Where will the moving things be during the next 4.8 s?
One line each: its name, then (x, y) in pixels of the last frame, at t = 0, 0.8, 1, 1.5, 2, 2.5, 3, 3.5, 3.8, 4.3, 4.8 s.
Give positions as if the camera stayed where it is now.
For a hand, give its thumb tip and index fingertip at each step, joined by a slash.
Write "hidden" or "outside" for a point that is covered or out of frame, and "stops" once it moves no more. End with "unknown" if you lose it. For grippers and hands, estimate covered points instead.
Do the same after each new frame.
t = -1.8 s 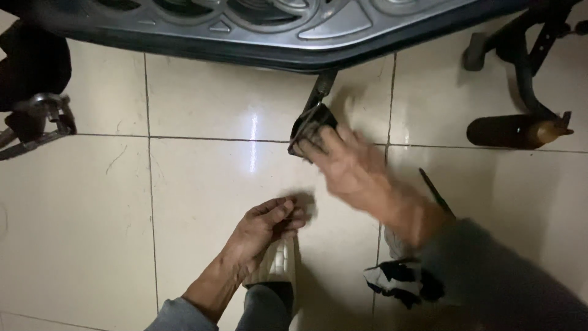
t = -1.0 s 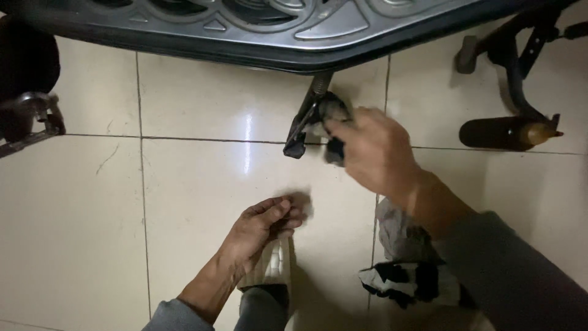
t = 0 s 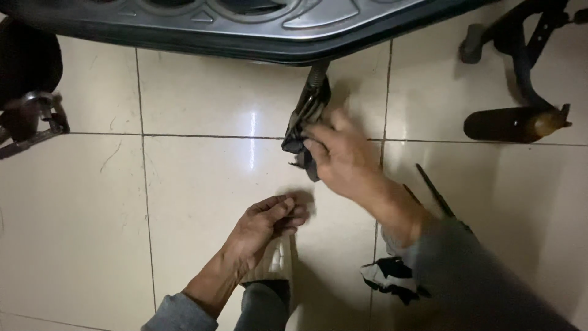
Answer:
black and beige checkered rag: (311, 133) (305, 131) (333, 101) (357, 108) (355, 130) (349, 142) (369, 147) (360, 66) (364, 64) (345, 79) (339, 78)
left hand: (290, 201)/(299, 200) (291, 201)/(298, 200) (290, 203)/(298, 201) (287, 205)/(294, 204) (264, 171)/(272, 166) (354, 156)/(334, 139) (323, 143)/(323, 143) (290, 78)/(286, 63) (285, 77)/(280, 56) (274, 71)/(278, 58) (300, 62)/(297, 50)
right hand: (308, 142)/(304, 128) (307, 152)/(302, 135) (334, 114)/(335, 92) (362, 82)/(376, 67) (358, 101)/(357, 88) (352, 156)/(347, 131) (358, 133)/(361, 122) (357, 60)/(346, 69) (364, 58)/(350, 74) (333, 60)/(344, 74) (340, 64)/(345, 78)

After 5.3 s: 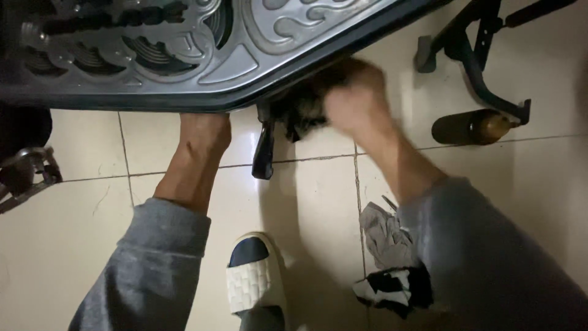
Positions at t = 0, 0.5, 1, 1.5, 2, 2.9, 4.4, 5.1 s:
black and beige checkered rag: (300, 109) (297, 103) (313, 94) (308, 99) (322, 101) (318, 131) (300, 151) (293, 157)
left hand: (242, 57)/(234, 48) (220, 61)/(211, 55) (204, 79)/(203, 67) (223, 78)/(214, 59) (251, 103)/(258, 100) (260, 136)/(260, 124) (248, 152)/(248, 148) (252, 148)/(253, 146)
right hand: (328, 83)/(326, 89) (322, 84)/(317, 80) (323, 74)/(344, 97) (339, 75)/(334, 81) (329, 95)/(328, 99) (294, 153)/(298, 153) (290, 158)/(294, 164) (306, 166)/(307, 170)

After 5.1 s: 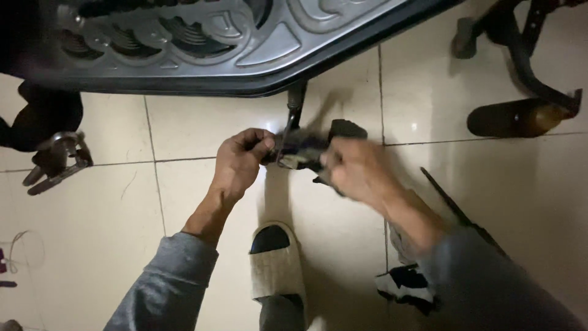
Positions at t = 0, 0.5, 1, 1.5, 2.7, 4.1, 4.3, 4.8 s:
black and beige checkered rag: (314, 150) (297, 170) (286, 169) (288, 158) (354, 197) stops
dark oil bottle with yellow nozzle: (514, 119) (514, 119) (514, 119) (514, 119) (416, 181) (307, 183) (307, 182) (302, 184)
left hand: (273, 140)/(275, 138) (268, 145)/(268, 140) (257, 141)/(257, 138) (255, 123)/(256, 121) (282, 149)/(283, 144) (282, 153)/(287, 145) stops
right hand: (329, 159)/(330, 163) (302, 194)/(312, 202) (292, 197)/(299, 208) (305, 169)/(304, 177) (411, 204)/(411, 169) (316, 191)/(330, 167) stops

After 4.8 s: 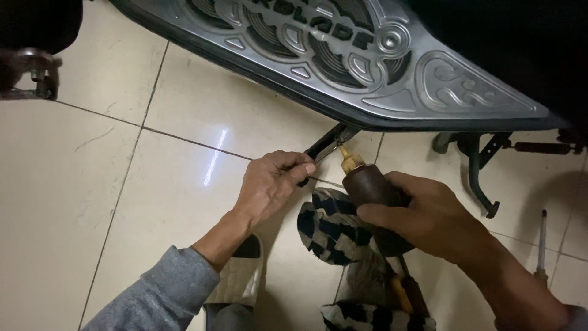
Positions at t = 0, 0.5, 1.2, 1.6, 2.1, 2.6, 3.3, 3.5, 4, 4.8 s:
black and beige checkered rag: (333, 227) (333, 227) (333, 227) (333, 227) (333, 227) (333, 227) (329, 216) (342, 196) (334, 160) (333, 190)
dark oil bottle with yellow nozzle: (375, 200) (375, 198) (379, 196) (385, 207) (424, 190) (445, 197) stops
right hand: (363, 209)/(362, 198) (361, 200)/(360, 194) (365, 197)/(363, 204) (375, 213)/(369, 207) (411, 206)/(422, 184) (426, 206)/(446, 193) (323, 226)/(331, 210) (338, 193)/(347, 184) (338, 148)/(347, 144) (333, 179)/(337, 167)

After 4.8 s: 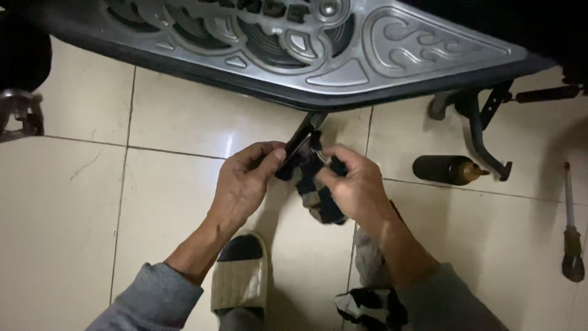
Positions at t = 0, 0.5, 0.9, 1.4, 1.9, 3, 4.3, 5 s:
black and beige checkered rag: (318, 182) (328, 228) (381, 174) (381, 215) (419, 247) stops
dark oil bottle with yellow nozzle: (447, 169) (447, 169) (447, 169) (447, 169) (447, 169) (561, 230) (587, 234) (587, 234)
black scooter side kickstand: (298, 141) (299, 140) (310, 135) (310, 135) (310, 135) (315, 131) (521, 97) (365, 130)
left hand: (285, 152)/(286, 150) (294, 149)/(289, 143) (311, 125)/(304, 115) (333, 111)/(321, 102) (316, 107)/(315, 95) (322, 167)/(297, 156) (568, 145)/(545, 129) (380, 182)/(378, 179)
right hand: (314, 171)/(317, 157) (326, 216)/(320, 199) (355, 157)/(357, 142) (348, 209)/(362, 197) (409, 194)/(446, 193) (517, 224)/(540, 221) outside/(523, 153) (451, 282)/(428, 270)

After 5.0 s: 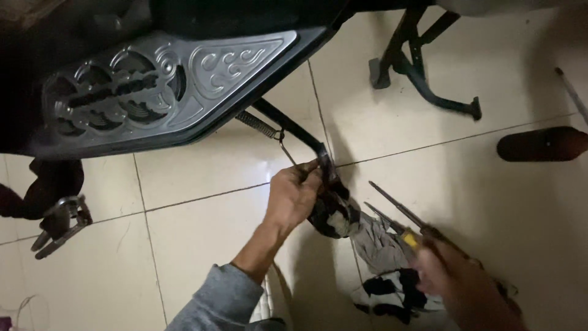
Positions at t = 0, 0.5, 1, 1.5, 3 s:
black scooter side kickstand: (292, 129) (241, 143) (343, 55) (293, 123) (342, 63)
left hand: (322, 170)/(327, 167) (246, 181)/(254, 192) (396, 81)/(404, 74) (334, 166)/(340, 164) (399, 87)/(409, 80)
right hand: (427, 245)/(413, 239) (441, 255)/(428, 243) (438, 266)/(429, 249) (425, 259)/(417, 252) (424, 257)/(417, 248)

